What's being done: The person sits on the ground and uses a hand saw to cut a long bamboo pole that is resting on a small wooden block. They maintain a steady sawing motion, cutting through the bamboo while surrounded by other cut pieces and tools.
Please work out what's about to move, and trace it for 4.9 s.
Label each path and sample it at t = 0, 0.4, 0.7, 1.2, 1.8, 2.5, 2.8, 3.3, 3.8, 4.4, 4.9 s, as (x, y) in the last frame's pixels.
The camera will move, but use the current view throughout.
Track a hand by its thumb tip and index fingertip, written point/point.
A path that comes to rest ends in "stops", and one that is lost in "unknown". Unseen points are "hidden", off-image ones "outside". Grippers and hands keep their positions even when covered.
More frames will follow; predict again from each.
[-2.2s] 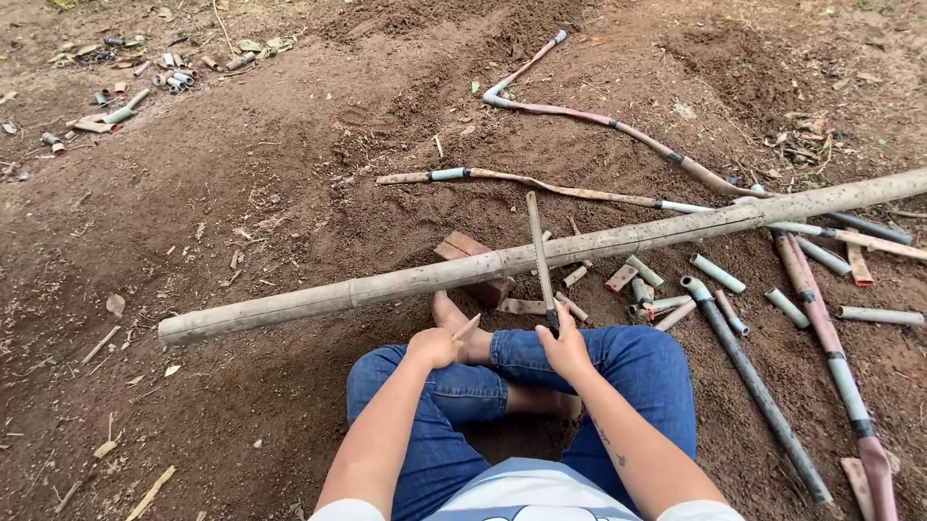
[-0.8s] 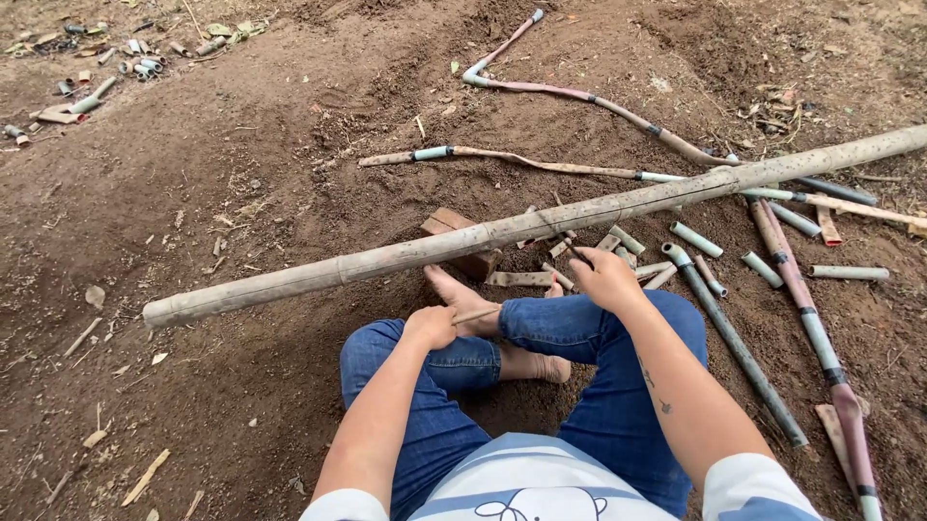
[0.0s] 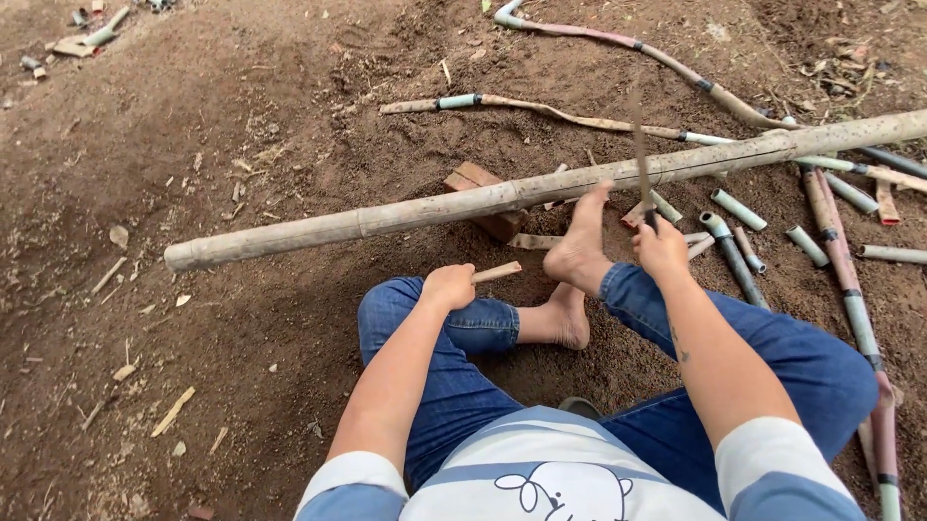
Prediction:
hand saw blade with black handle: (642, 162) (685, 200) (694, 208) (699, 209) (707, 176) (680, 218) (641, 202) (660, 201) (600, 178) (503, 149) (471, 182)
short flattened tan pipe piece with red tip: (490, 274) (491, 278) (498, 269) (425, 155) (418, 124) (448, 186) (447, 194) (425, 197) (437, 197) (411, 211) (410, 214)
left hand: (469, 280)/(468, 284) (471, 285)/(468, 286) (475, 276)/(473, 277) (434, 178)/(433, 182) (406, 103)/(430, 137) (445, 184)/(455, 211) (446, 199)/(445, 215) (424, 203)/(427, 221) (437, 199)/(445, 217) (406, 205)/(420, 219) (415, 221)/(405, 218)
right hand: (642, 226)/(646, 223) (685, 254)/(690, 263) (689, 262)/(691, 274) (690, 260)/(687, 268) (688, 245)/(683, 243) (652, 258)/(651, 259) (623, 256)/(623, 251) (630, 258)/(630, 254) (578, 251)/(578, 249) (525, 221)/(528, 207) (492, 243)/(497, 224)

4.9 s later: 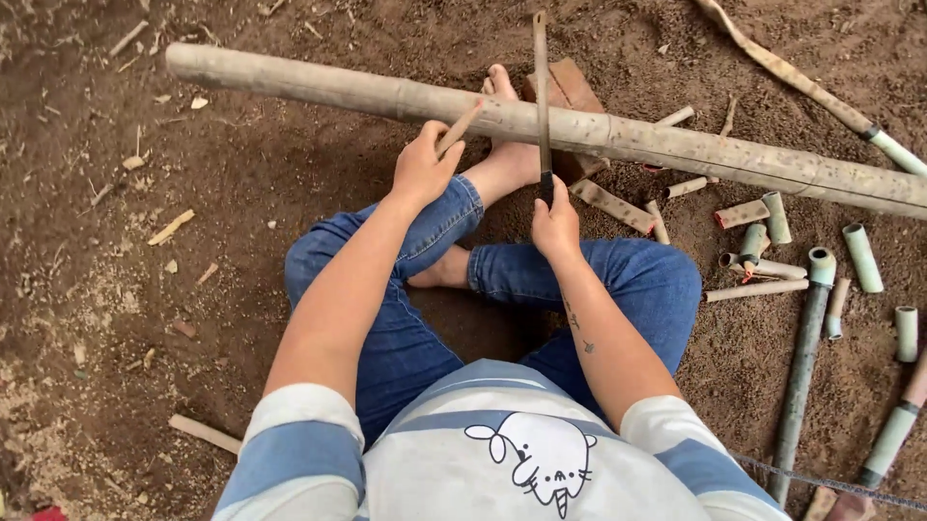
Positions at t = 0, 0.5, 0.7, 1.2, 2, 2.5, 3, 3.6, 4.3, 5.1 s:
hand saw blade with black handle: (543, 113) (529, 127) (513, 128) (504, 117) (514, 137) (510, 136) (512, 143) (511, 161) (501, 137) (502, 148)
short flattened tan pipe piece with red tip: (456, 130) (500, 134) (518, 134) (517, 137) (520, 135) (516, 135) (519, 139) (512, 150) stops
left hand: (460, 142)/(450, 133) (488, 144)/(482, 133) (503, 149)/(497, 140) (496, 148)/(492, 144) (492, 147)/(497, 143) (496, 148)/(492, 143) (498, 151)/(491, 144) (493, 165)/(485, 155) (496, 173)/(474, 129) (494, 165)/(481, 148)
right hand: (540, 200)/(555, 175) (547, 222)/(552, 185) (542, 215)/(545, 177) (537, 210)/(534, 168) (550, 237)/(546, 196) (548, 238)/(543, 197) (538, 234)/(541, 192) (536, 247)/(539, 207) (521, 229)/(529, 184) (520, 247)/(532, 200)

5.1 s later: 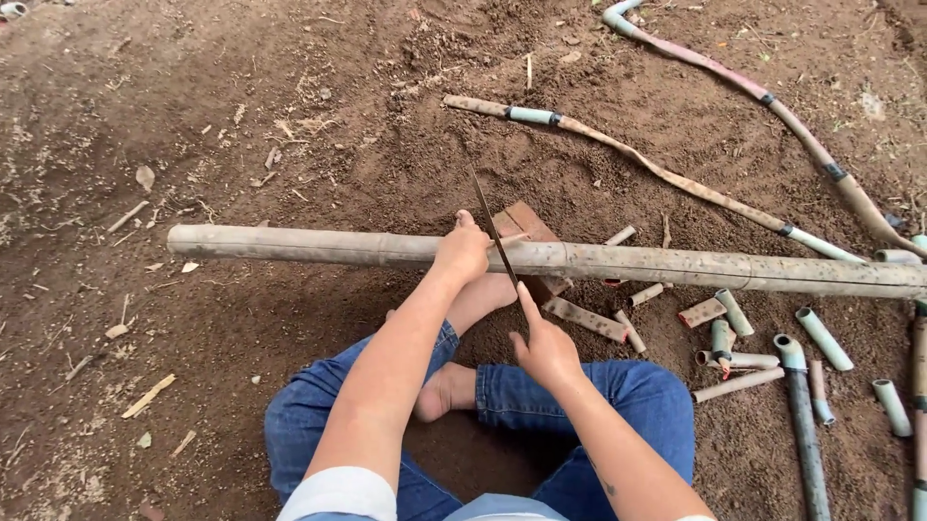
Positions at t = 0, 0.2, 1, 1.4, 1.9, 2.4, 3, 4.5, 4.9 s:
hand saw blade with black handle: (495, 239) (493, 237) (488, 223) (487, 224) (490, 228) (496, 239) (494, 237) (497, 237) (490, 219)
right hand: (519, 332)/(527, 286) (516, 323)/(523, 278) (509, 315)/(517, 269) (510, 307)/(517, 261) (510, 315)/(520, 270) (514, 331)/(524, 286) (510, 324)/(522, 277) (514, 329)/(526, 283) (506, 305)/(517, 259)

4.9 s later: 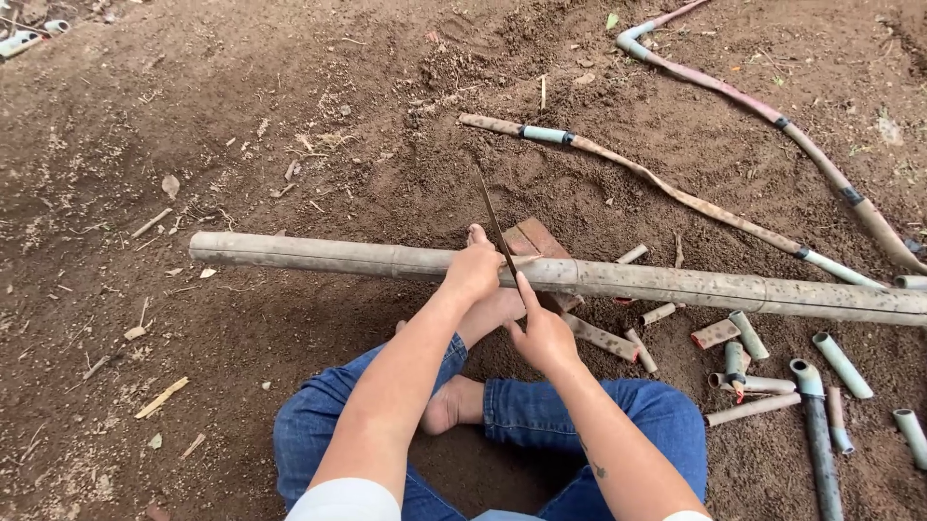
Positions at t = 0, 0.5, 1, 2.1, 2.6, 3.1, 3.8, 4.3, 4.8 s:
hand saw blade with black handle: (500, 234) (496, 236) (502, 245) (504, 249) (505, 254) (504, 257) (500, 249) (500, 248) (498, 235)
left hand: (497, 272)/(497, 263) (496, 270)/(493, 263) (497, 269)/(495, 261) (495, 272)/(495, 263) (496, 271)/(491, 254) (500, 275)/(472, 227) (488, 265)/(486, 255) (493, 238)/(478, 227) (494, 241)/(482, 227)
right hand: (514, 320)/(525, 275) (514, 321)/(525, 276) (515, 328)/(530, 282) (513, 330)/(527, 286) (515, 343)/(529, 298) (515, 343)/(530, 297) (513, 332)/(527, 286) (506, 335)/(523, 285) (510, 315)/(523, 272)

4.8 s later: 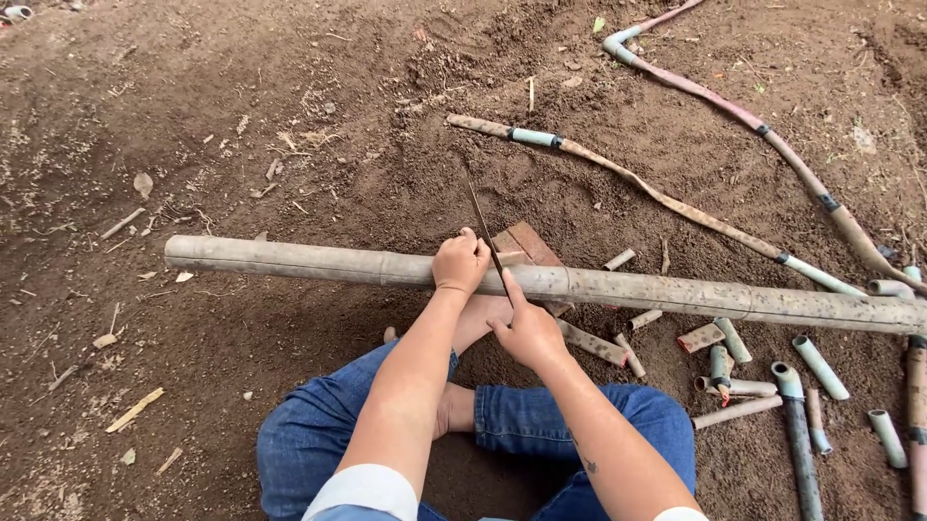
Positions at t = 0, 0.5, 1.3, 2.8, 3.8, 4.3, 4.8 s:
hand saw blade with black handle: (487, 236) (484, 236) (491, 249) (486, 239) (493, 259) (495, 266) (493, 253)
right hand: (498, 317)/(511, 273) (495, 317)/(511, 271) (493, 336)/(510, 288) (492, 324)/(509, 275) (491, 352)/(514, 299) (494, 357)/(515, 306) (492, 338)/(511, 289)

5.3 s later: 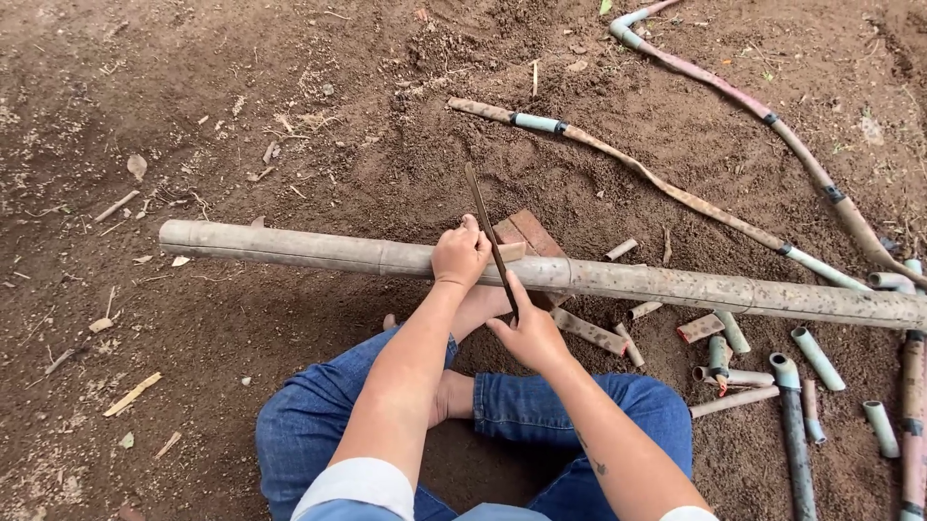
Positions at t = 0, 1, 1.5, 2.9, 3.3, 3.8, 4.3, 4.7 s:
hand saw blade with black handle: (490, 236) (491, 239) (495, 258) (489, 237) (496, 252) (499, 269) (493, 252) (487, 233)
right hand: (494, 321)/(513, 272) (495, 324)/(514, 276) (494, 347)/(517, 298) (493, 323)/(513, 274) (495, 344)/(517, 294) (493, 354)/(515, 306) (494, 342)/(515, 294) (495, 315)/(511, 268)

